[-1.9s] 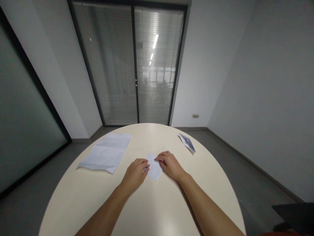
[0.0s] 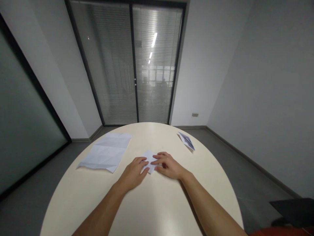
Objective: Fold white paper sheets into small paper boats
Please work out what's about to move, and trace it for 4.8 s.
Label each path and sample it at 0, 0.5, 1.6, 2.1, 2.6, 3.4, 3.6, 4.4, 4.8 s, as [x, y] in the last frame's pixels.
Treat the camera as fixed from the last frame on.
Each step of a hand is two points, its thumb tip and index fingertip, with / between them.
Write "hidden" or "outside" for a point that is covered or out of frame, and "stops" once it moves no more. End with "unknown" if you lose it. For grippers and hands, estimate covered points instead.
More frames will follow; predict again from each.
left hand: [148, 168]/[150, 164] [146, 166]/[149, 163] [144, 165]/[148, 157] [147, 167]/[152, 162] stops
right hand: [156, 169]/[151, 164] [156, 160]/[154, 163] [157, 162]/[153, 157] [155, 167]/[150, 162] [156, 167]/[150, 162] [159, 165]/[152, 158] [160, 164]/[153, 155] [161, 162]/[154, 159] [162, 161]/[154, 159]

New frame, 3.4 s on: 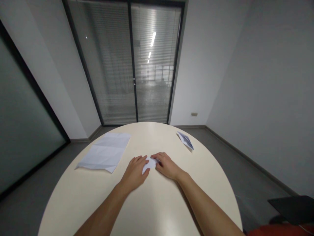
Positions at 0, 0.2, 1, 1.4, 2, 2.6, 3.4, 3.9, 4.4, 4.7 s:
left hand: [148, 168]/[149, 162] [147, 168]/[149, 162] [148, 168]/[149, 162] [148, 168]/[149, 162] [147, 168]/[149, 162] [147, 168]/[149, 161] [145, 166]/[149, 161] [145, 163]/[146, 163] [145, 163]/[148, 157] [146, 163]/[148, 154]
right hand: [158, 164]/[151, 158] [159, 163]/[152, 155] [160, 161]/[153, 159] [161, 161]/[154, 159] [160, 160]/[154, 159] [163, 161]/[154, 159] [155, 164]/[153, 161] [157, 163]/[153, 160] [160, 154]/[156, 153] [161, 154]/[153, 152]

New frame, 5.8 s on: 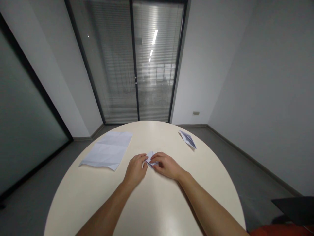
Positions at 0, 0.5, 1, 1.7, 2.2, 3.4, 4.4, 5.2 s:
left hand: [144, 162]/[149, 158] [149, 164]/[150, 162] [151, 167]/[152, 163] [152, 167]/[153, 158] [154, 169]/[153, 158] [153, 171]/[154, 162] [149, 157]/[150, 158] [144, 155]/[146, 154]
right hand: [155, 166]/[149, 164] [155, 169]/[150, 160] [155, 170]/[151, 159] [157, 165]/[152, 158] [156, 162]/[152, 159] [160, 163]/[154, 158] [156, 157]/[154, 156] [162, 152]/[160, 152]

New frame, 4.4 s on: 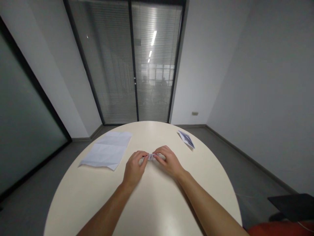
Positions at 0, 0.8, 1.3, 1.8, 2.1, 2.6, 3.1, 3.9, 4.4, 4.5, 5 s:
folded white paper boat: [151, 157] [152, 155] [152, 151] [151, 149] [152, 154] [154, 157] [152, 160] stops
left hand: [147, 156]/[149, 156] [143, 154]/[144, 153] [138, 151]/[138, 150] [135, 150]/[134, 151] [136, 154]/[135, 151] [154, 169]/[152, 156] stops
right hand: [154, 155]/[153, 155] [160, 151]/[159, 151] [166, 147]/[165, 146] [168, 144]/[168, 145] [166, 147]/[167, 148] [167, 151]/[166, 151] [155, 160]/[153, 150] [153, 165]/[152, 155] [153, 166]/[154, 155] [154, 165]/[154, 155] [157, 163]/[155, 155]

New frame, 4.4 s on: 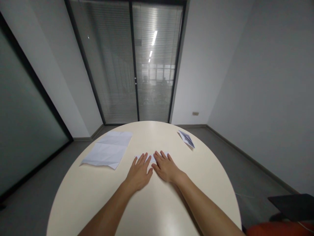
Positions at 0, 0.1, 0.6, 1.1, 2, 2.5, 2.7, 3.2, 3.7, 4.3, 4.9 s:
folded white paper boat: [152, 159] [152, 159] [153, 159] [153, 161] [155, 152] [179, 135] stops
left hand: [150, 168]/[151, 157] [150, 168]/[151, 157] [151, 167]/[150, 157] [147, 163]/[147, 156] [144, 158]/[146, 149] [143, 162]/[142, 152] [143, 162]/[142, 152] [138, 161]/[134, 151] [125, 159]/[122, 152] [121, 157]/[120, 160] [120, 155]/[120, 157]
right hand: [153, 164]/[154, 154] [153, 164]/[154, 154] [156, 162]/[155, 154] [159, 165]/[157, 157] [168, 151]/[165, 150] [184, 143]/[183, 140] [185, 145]/[182, 142] [182, 146]/[180, 141] [178, 147]/[177, 143] [175, 151]/[175, 148] [173, 153]/[173, 147]

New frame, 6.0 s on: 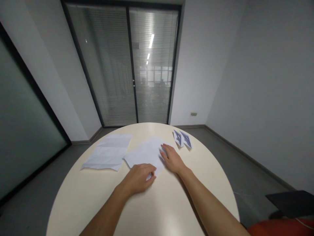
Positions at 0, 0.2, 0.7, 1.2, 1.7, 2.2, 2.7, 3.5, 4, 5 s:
creased white paper sheet: [148, 155] [150, 157] [158, 177] [156, 178] [157, 174] [152, 166] [154, 164] [159, 176] [158, 175] [154, 171]
left hand: [153, 177]/[157, 174] [157, 175]/[159, 173] [134, 158]/[127, 154] [152, 170]/[150, 160] [152, 172]/[152, 161] [146, 166]/[146, 157] [154, 170]/[151, 159] [157, 175]/[155, 163] [156, 172]/[153, 160] [152, 168]/[147, 157]
right hand: [162, 152]/[161, 146] [159, 158]/[159, 151] [158, 167]/[156, 156] [154, 166]/[155, 152] [155, 162]/[159, 150] [149, 166]/[150, 157] [153, 162]/[155, 152] [155, 161]/[156, 152] [159, 157]/[164, 149] [154, 165]/[157, 153]

